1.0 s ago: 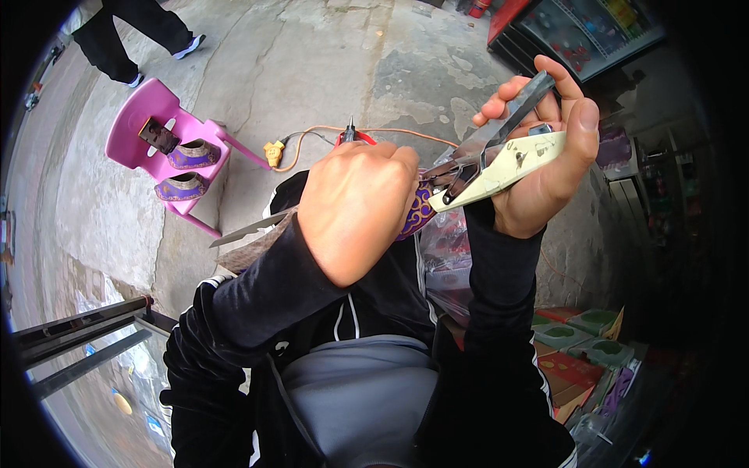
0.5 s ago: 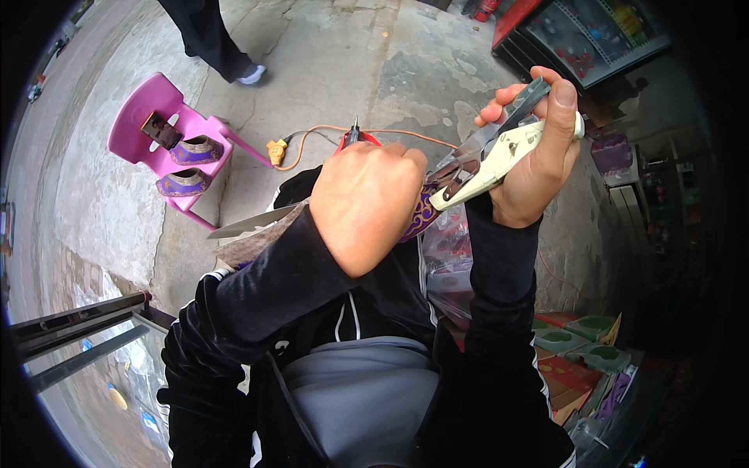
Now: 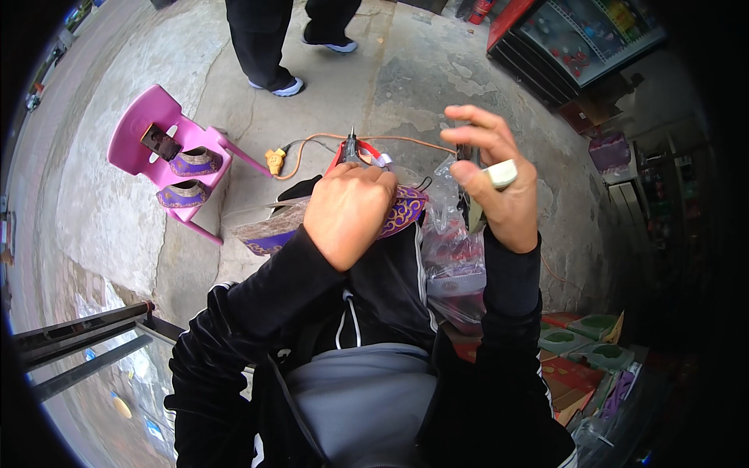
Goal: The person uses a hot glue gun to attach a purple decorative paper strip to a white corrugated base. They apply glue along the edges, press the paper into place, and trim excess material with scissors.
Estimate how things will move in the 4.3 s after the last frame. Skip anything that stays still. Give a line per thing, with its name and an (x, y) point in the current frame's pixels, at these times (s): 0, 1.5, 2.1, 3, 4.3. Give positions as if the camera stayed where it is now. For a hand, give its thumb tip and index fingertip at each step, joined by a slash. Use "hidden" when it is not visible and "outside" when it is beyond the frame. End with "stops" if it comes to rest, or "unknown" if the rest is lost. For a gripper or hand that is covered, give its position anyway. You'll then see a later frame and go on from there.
cream and metal plier stapler: (475, 187) (507, 258) (486, 240) (455, 161) (384, 122)
purple and gold paper shoe: (392, 215) (462, 259) (462, 259) (462, 259) hidden
black hot glue gun: (351, 149) (351, 149) (351, 149) (347, 178) (355, 221)
red tote bag: (363, 156) (363, 156) (363, 156) (363, 156) (329, 121)
left hand: (389, 196)/(381, 194) (344, 188)/(344, 158) (325, 169)/(313, 179) (355, 191)/(348, 189) (343, 258)/(327, 261)
right hand: (456, 169)/(452, 136) (494, 261)/(499, 256) (474, 243)/(489, 239) (458, 128)/(464, 128) (411, 221)/(412, 214)

